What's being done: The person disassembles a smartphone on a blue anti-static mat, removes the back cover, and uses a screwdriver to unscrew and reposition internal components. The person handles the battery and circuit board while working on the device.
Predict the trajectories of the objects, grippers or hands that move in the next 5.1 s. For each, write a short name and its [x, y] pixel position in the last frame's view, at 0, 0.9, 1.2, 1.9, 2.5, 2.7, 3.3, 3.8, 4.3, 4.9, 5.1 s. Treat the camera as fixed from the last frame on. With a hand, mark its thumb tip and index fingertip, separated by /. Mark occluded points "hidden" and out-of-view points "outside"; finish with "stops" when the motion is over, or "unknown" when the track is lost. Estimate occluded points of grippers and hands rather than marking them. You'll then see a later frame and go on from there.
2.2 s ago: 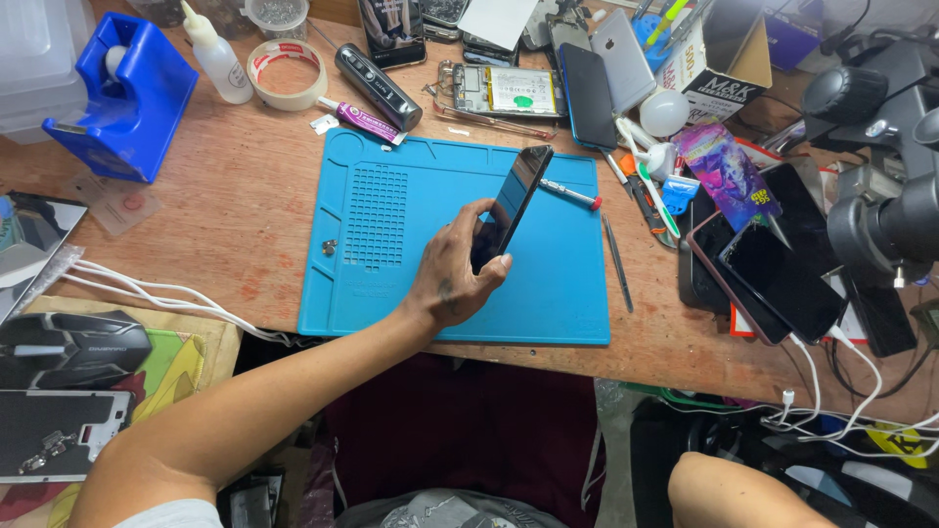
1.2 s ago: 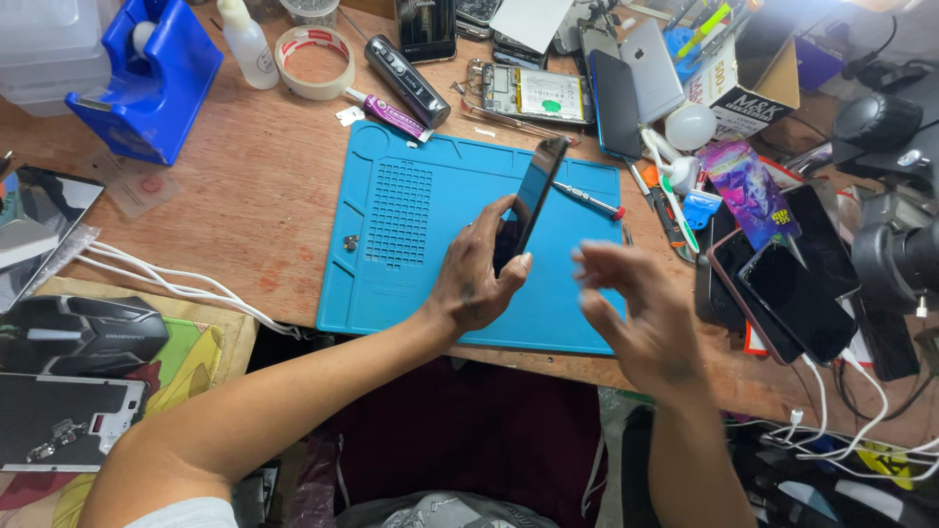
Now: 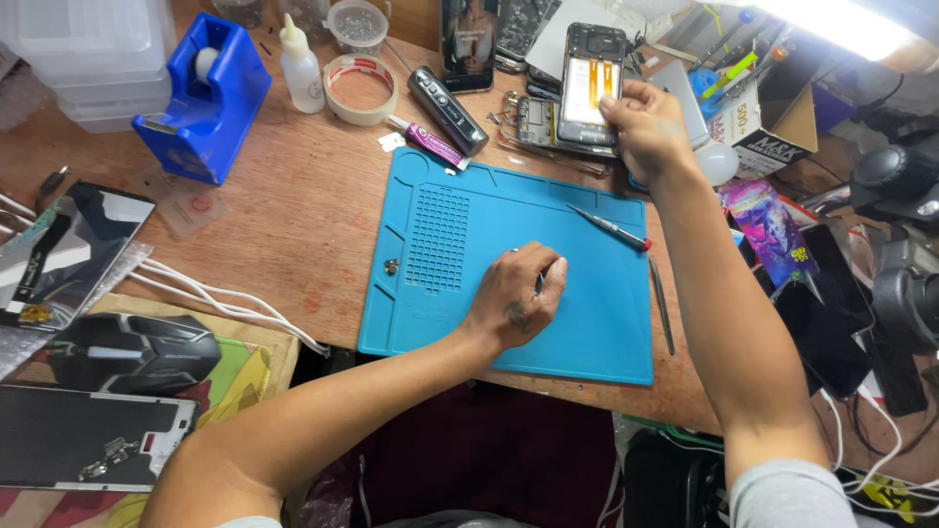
black smartphone with exposed battery and orange flex cables: [591, 85] [572, 69] [575, 72] [569, 82] [569, 82] [569, 82] [569, 82] [571, 66] [536, 265] [534, 283] [538, 284]
left hand: [563, 264]/[557, 277] [567, 274]/[559, 287] [588, 318]/[576, 318] [587, 396]/[573, 393] [589, 397]/[582, 391] [605, 393]/[596, 380] [548, 277]/[567, 246] [554, 280]/[569, 266] [571, 350]/[592, 331] [561, 349]/[566, 332] [539, 274]/[535, 239]
right hand: [605, 102]/[608, 88] [583, 80]/[607, 74] [582, 92]/[602, 72] [527, 279]/[533, 250] [528, 280]/[532, 256] [528, 280]/[533, 256] [578, 150]/[591, 130] [571, 73]/[610, 58] [559, 277]/[557, 261] [563, 297]/[569, 289] [559, 295]/[561, 287]

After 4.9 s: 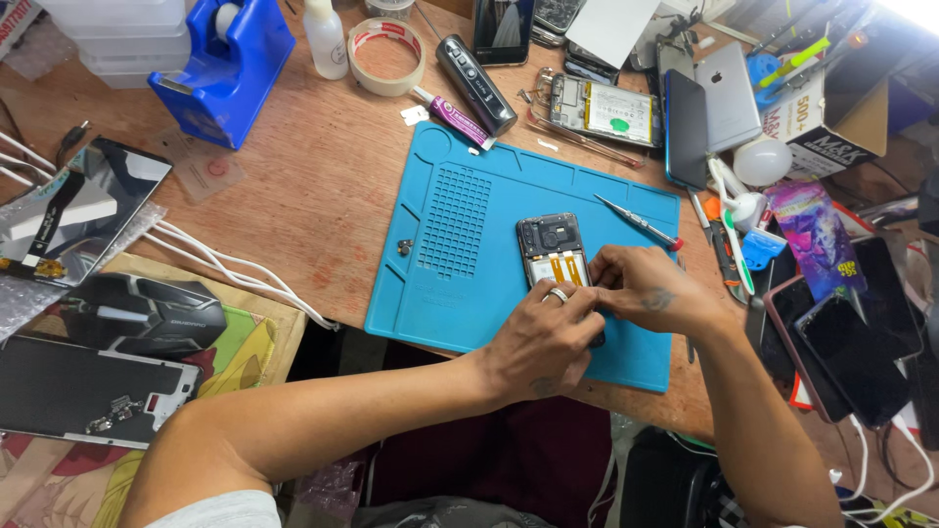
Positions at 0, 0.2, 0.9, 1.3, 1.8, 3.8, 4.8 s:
black smartphone with exposed battery and orange flex cables: [559, 277] [564, 278] [623, 248] [595, 242] [568, 255] [513, 257] [513, 278]
left hand: [580, 346]/[587, 330] [566, 268]/[565, 232] [620, 254]/[609, 244] [598, 212]/[580, 199] [567, 187]/[555, 193] outside [414, 246]/[404, 233]
right hand: [586, 292]/[593, 285] [582, 289]/[585, 281] [604, 269]/[620, 251] [605, 268]/[618, 246] [584, 265]/[579, 239] [540, 267]/[535, 221] [640, 246]/[656, 222]

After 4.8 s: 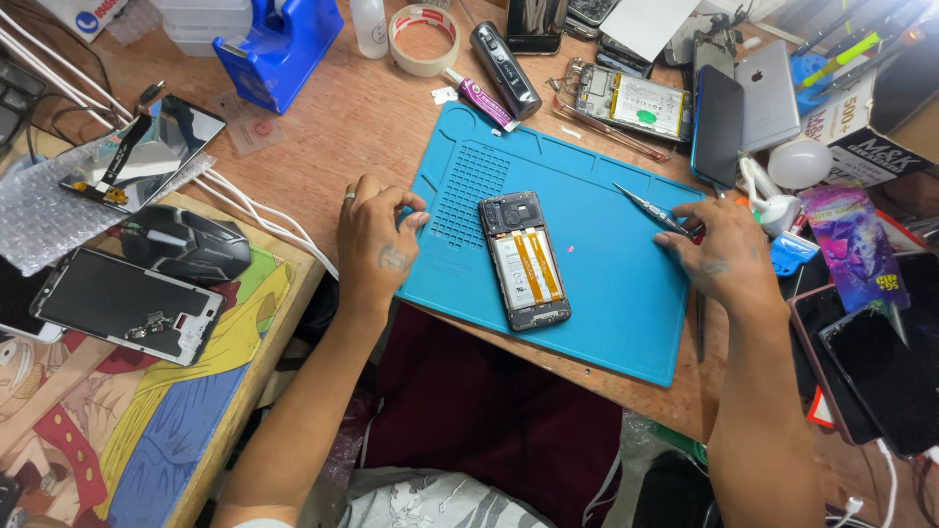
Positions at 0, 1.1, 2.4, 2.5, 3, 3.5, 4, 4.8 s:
precision screwdriver with red cap: [660, 216] [600, 176] [563, 183] [562, 183] [542, 180] [558, 184] [569, 189] [570, 186]
left hand: [428, 218]/[420, 205] [455, 222]/[457, 206] [518, 259]/[498, 194] stops
right hand: [657, 239]/[677, 217] [599, 169]/[614, 158] [563, 187]/[581, 153] [561, 188]/[580, 155] [540, 201]/[539, 157] [552, 201]/[555, 142] [559, 204]/[581, 169] [553, 208]/[576, 148]

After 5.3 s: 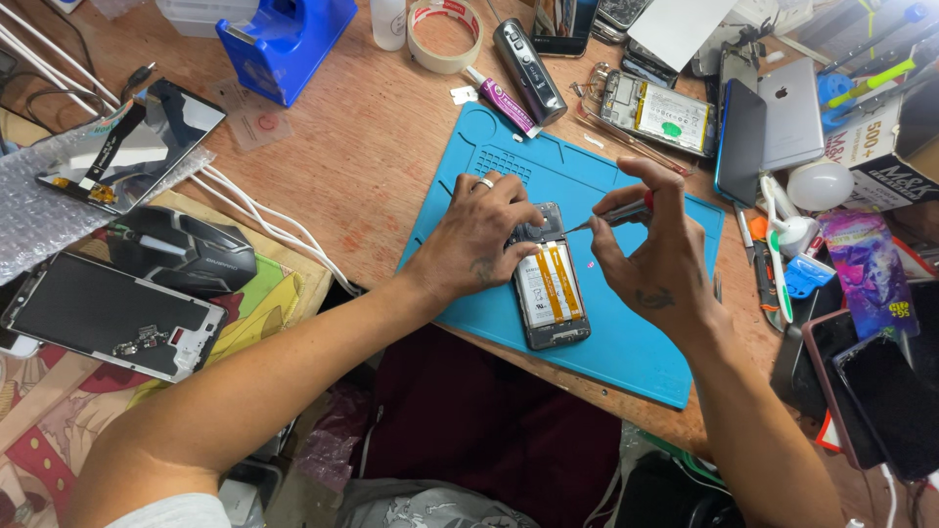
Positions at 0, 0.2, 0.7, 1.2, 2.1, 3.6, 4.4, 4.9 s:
precision screwdriver with red cap: [612, 216] [610, 218] [607, 220] [608, 218] [585, 225] [568, 227] [541, 235] [547, 226]
left hand: [538, 261]/[538, 230] [535, 262]/[536, 224] [536, 262]/[533, 222] [536, 259]/[534, 222] [507, 248]/[523, 218] [489, 217]/[509, 214] stops
right hand: [592, 224]/[624, 167] [589, 228]/[616, 168] [588, 233]/[603, 176] [591, 228]/[615, 191] [562, 234]/[592, 199] [548, 241]/[565, 191] [532, 250]/[538, 210] [541, 253]/[534, 204]

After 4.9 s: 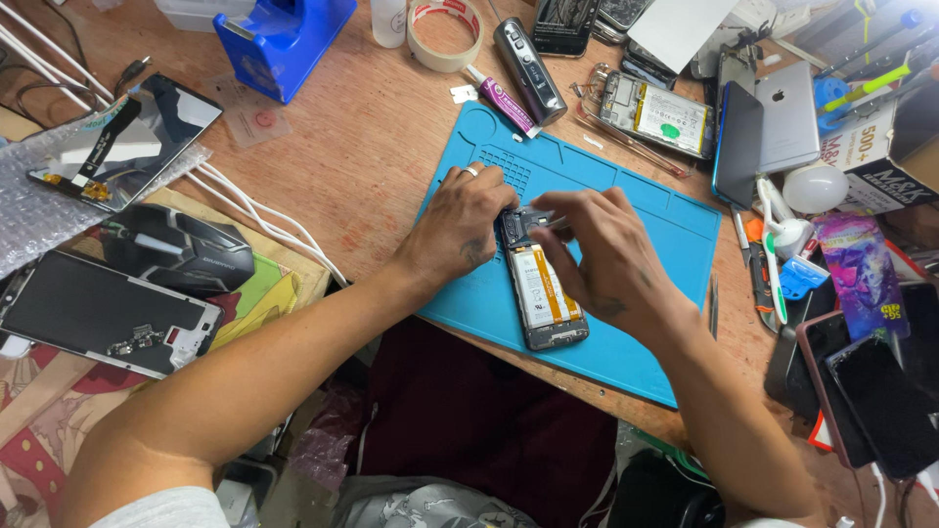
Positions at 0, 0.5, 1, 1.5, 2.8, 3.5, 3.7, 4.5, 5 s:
precision screwdriver with red cap: [550, 224] [558, 222] [560, 199] [559, 197] [564, 180] [566, 185] [564, 189] [568, 181] [583, 180]
left hand: [488, 211]/[510, 212] [484, 212]/[506, 201] [487, 211]/[499, 209] [488, 208]/[498, 208] [489, 208]/[500, 209] [521, 248]/[501, 214] [532, 253]/[504, 211] stops
right hand: [543, 251]/[538, 202] [536, 244]/[544, 183] [539, 208]/[559, 157] [534, 205]/[554, 158] [545, 194]/[556, 142] [543, 195]/[560, 158] [545, 204]/[554, 174] [547, 196]/[561, 153] [569, 190]/[580, 158]

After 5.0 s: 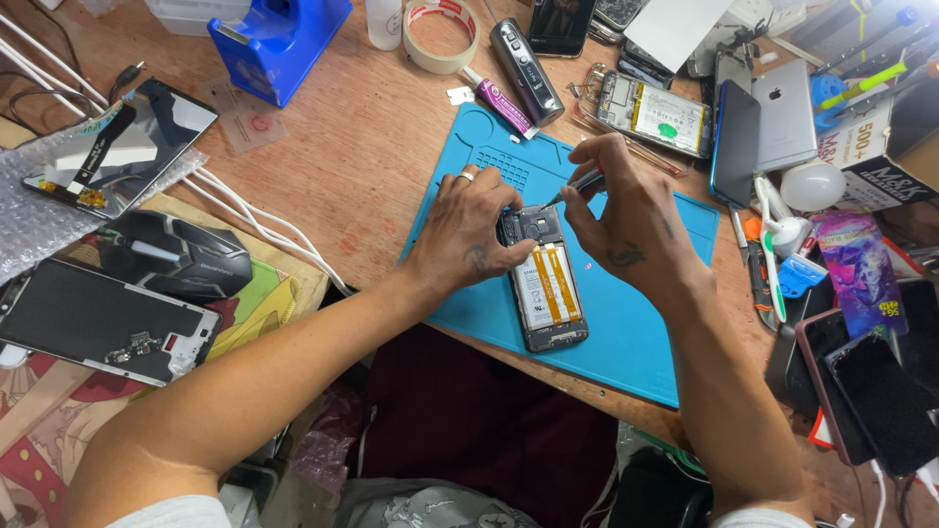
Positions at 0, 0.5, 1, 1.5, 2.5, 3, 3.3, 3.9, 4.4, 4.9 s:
right hand: [568, 192]/[579, 160] [564, 185]/[585, 159] [558, 184]/[587, 167] [560, 200]/[574, 174] [571, 187]/[586, 154] [575, 181]/[595, 159] [572, 184]/[600, 173] [580, 196]/[589, 157] stops

